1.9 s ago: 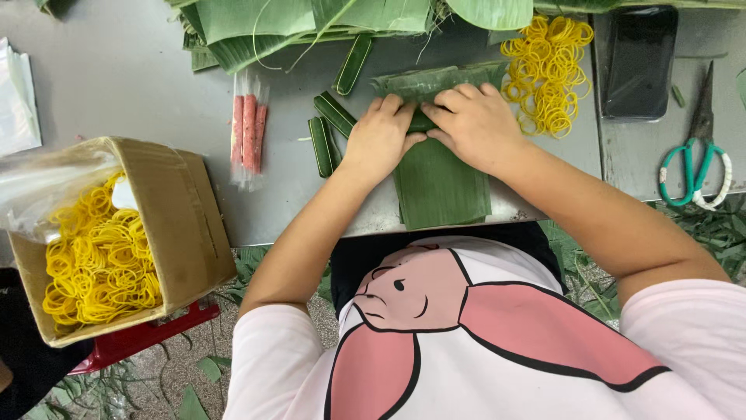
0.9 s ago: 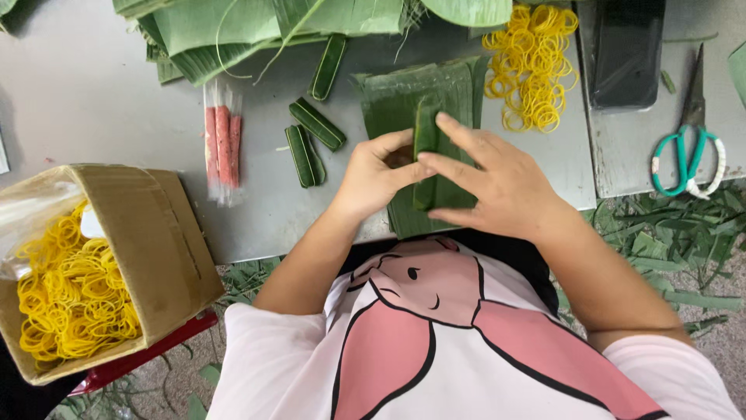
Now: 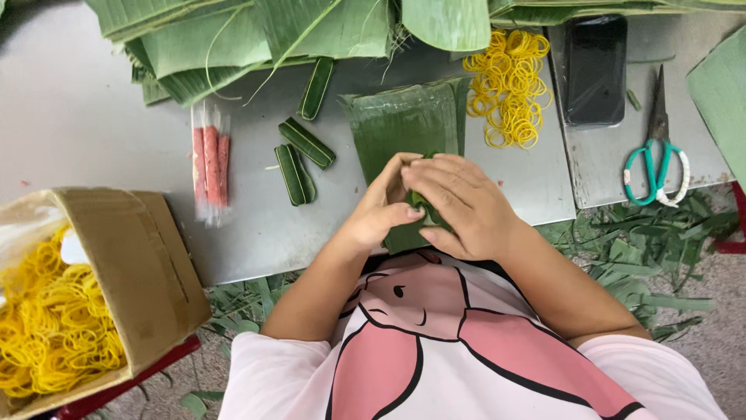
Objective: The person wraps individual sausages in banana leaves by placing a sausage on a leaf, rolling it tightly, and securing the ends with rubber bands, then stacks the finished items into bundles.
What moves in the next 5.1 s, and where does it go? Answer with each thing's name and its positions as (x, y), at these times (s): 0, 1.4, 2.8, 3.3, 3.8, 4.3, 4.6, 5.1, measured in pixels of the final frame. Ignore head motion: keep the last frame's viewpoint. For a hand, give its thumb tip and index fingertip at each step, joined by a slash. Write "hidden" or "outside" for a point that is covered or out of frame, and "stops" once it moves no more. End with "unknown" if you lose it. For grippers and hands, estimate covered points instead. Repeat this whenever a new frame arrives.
banana leaf roll: (424, 198) (446, 200) (423, 175) (369, 161) (387, 198) (397, 175) (334, 154) (393, 177)
yellow rubber band: hidden hidden hidden (421, 177) (430, 169) (393, 179) (390, 192) (424, 185)
left hand: (421, 213)/(427, 160) (456, 236)/(432, 163) (437, 226)/(411, 135) (379, 208)/(377, 130) (401, 255)/(399, 148) (401, 222)/(395, 134) (374, 184)/(311, 118) (428, 216)/(371, 134)
right hand: (421, 225)/(414, 183) (455, 145)/(450, 145) (519, 110)/(518, 105) (428, 172)/(423, 167) (446, 159)/(437, 160) (412, 222)/(424, 217) (469, 258)/(436, 251) (427, 207)/(410, 176)

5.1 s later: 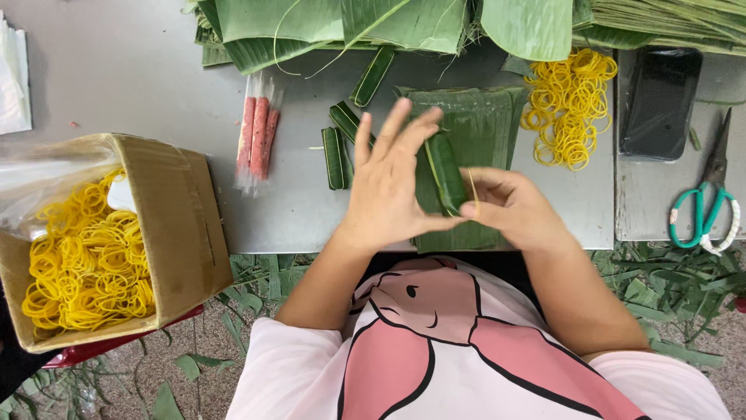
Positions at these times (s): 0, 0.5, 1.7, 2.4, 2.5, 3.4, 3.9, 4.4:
banana leaf roll: (444, 173) (408, 237) (294, 133) stops
banana leaf roll: (373, 77) (373, 77) (357, 127) hidden hidden (356, 122) stops
yellow rubber band: (469, 187) (416, 239) hidden hidden hidden hidden hidden hidden
torn banana leaf piece: (399, 23) (399, 23) hidden (420, 124) (433, 128) (451, 202) (459, 216) (462, 152)
left hand: (469, 217)/(431, 127) (402, 287)/(420, 184) (340, 119)/(339, 87) (350, 112)/(361, 96) (306, 99)/(322, 78) (430, 146)/(454, 149) (456, 216)/(441, 207) (252, 108)/(242, 117)
right hand: (467, 209)/(450, 176) (446, 179)/(426, 193) unknown

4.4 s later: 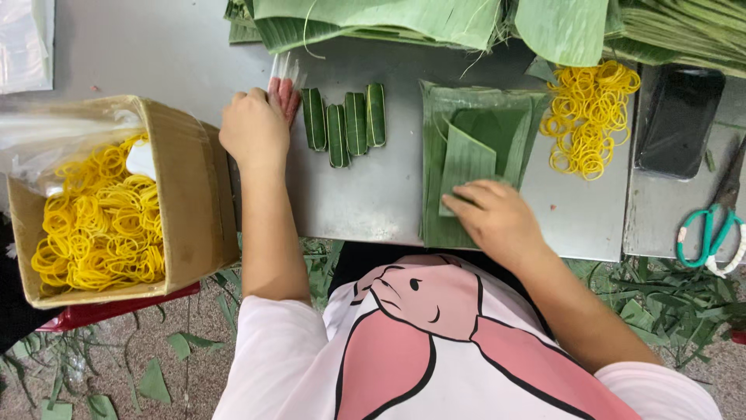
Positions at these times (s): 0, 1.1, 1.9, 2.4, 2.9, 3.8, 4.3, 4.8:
torn banana leaf piece: (480, 157) (480, 162) (481, 154) (478, 147) (469, 179) (473, 179) (477, 161) hidden
plastic-wrapped pink sausage: (275, 99) (469, 198) hidden hidden hidden hidden hidden hidden
banana leaf wrapper: (441, 175) (441, 175) (441, 175) (479, 215) (472, 227) (474, 224) (476, 184) (468, 176)
left hand: (274, 94)/(263, 102) (451, 193)/(437, 196) (462, 203)/(468, 185) (453, 243)/(460, 219) (443, 254)/(451, 238) (456, 243)/(459, 220) (468, 186)/(466, 174) (461, 179)/(457, 170)
right hand: (462, 210)/(447, 192) (492, 201)/(504, 203) (479, 203)/(481, 183) (484, 187)/(479, 165) (478, 239)/(469, 202) (486, 234)/(471, 202) (482, 214)/(481, 188) (481, 195)/(479, 174)

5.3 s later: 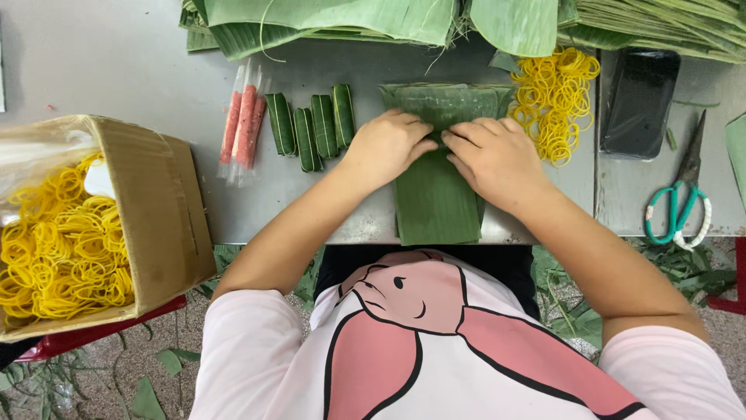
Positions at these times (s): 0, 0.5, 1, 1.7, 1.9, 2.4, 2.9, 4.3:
banana leaf wrapper: (438, 134) (436, 105) (450, 134) (466, 180) (457, 177) (461, 196) (468, 200) (448, 188)
left hand: (432, 149)/(428, 128) (430, 120)/(428, 83) (448, 151)/(458, 113) (453, 236)/(457, 124) (457, 224)/(442, 132) (434, 194)/(475, 170) (459, 246)/(457, 151) (451, 232)/(433, 144)
right hand: (454, 159)/(447, 136) (450, 124)/(447, 94) (474, 140)/(471, 89) (472, 227)/(479, 150) (459, 231)/(458, 154) (453, 200)/(452, 184) (499, 186)/(489, 157) (583, 111)/(586, 107)

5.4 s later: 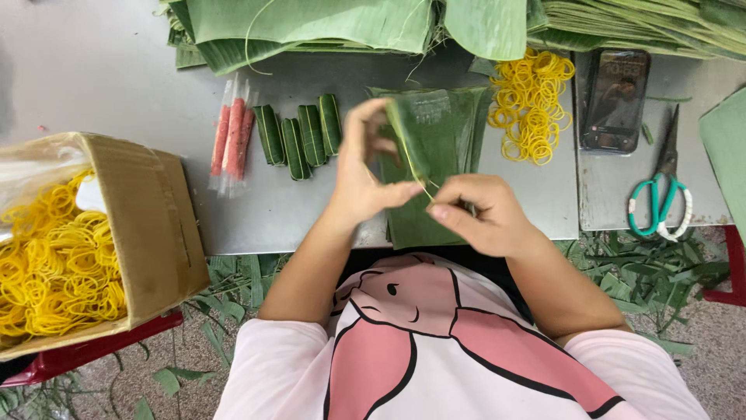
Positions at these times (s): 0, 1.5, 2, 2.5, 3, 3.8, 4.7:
banana leaf wrapper: (409, 140) (414, 208) (292, 154) (261, 124) (290, 130) stops
yellow rubber band: (424, 189) (443, 202) (300, 156) hidden hidden hidden hidden
torn banana leaf piece: hidden hidden hidden hidden (278, 10) (163, 54) (404, 171)
pale banana leaf strip: hidden hidden hidden hidden hidden (457, 53) (357, 23)
left hand: (422, 189)/(392, 102) (412, 260)/(429, 162) (327, 190)/(275, 116) (322, 161)/(290, 116) (232, 31)/(286, 20) (186, 95)/(202, 94) (383, 159)/(396, 157)
right hand: (438, 213)/(444, 215) (447, 174)/(425, 183) (339, 25)/(347, 26) unknown

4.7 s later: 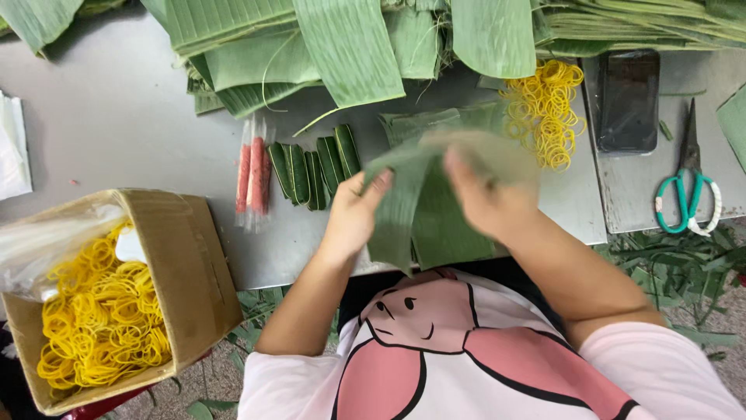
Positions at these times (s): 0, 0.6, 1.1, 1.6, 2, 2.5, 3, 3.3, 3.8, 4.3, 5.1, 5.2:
torn banana leaf piece: (408, 187) (458, 220) (442, 168) (452, 151) (456, 144) (458, 150) (457, 150) (450, 147) (449, 138) (443, 136) (442, 170) hidden
plastic-wrapped pink sausage: (242, 178) (242, 178) (248, 145) (223, 146) (448, 182) (449, 187) hidden hidden hidden hidden hidden hidden
banana leaf wrapper: (449, 222) (449, 222) (449, 222) (449, 222) (449, 222) (449, 222) (449, 222) (449, 222) (449, 222) (468, 208) (456, 195) (452, 172)
left hand: (388, 175)/(401, 171) (453, 227)/(451, 216) (246, 140)/(232, 138) (232, 146)/(212, 138) (412, 173)/(426, 168) (439, 194)/(429, 188) (440, 183)/(439, 169) (438, 191)/(435, 171) (435, 170)/(434, 158) (431, 245)/(436, 229) (435, 202)/(434, 188) (437, 179)/(430, 170)
right hand: (467, 164)/(424, 145) (464, 196)/(477, 192) (453, 223)/(428, 217) (442, 219)/(422, 198) (480, 185)/(471, 198) (458, 197)/(465, 188) (463, 193)/(459, 167) (459, 193)/(456, 173) (456, 172)/(454, 153) (456, 170)/(449, 151) (457, 209)/(450, 184) (454, 189)/(456, 171)

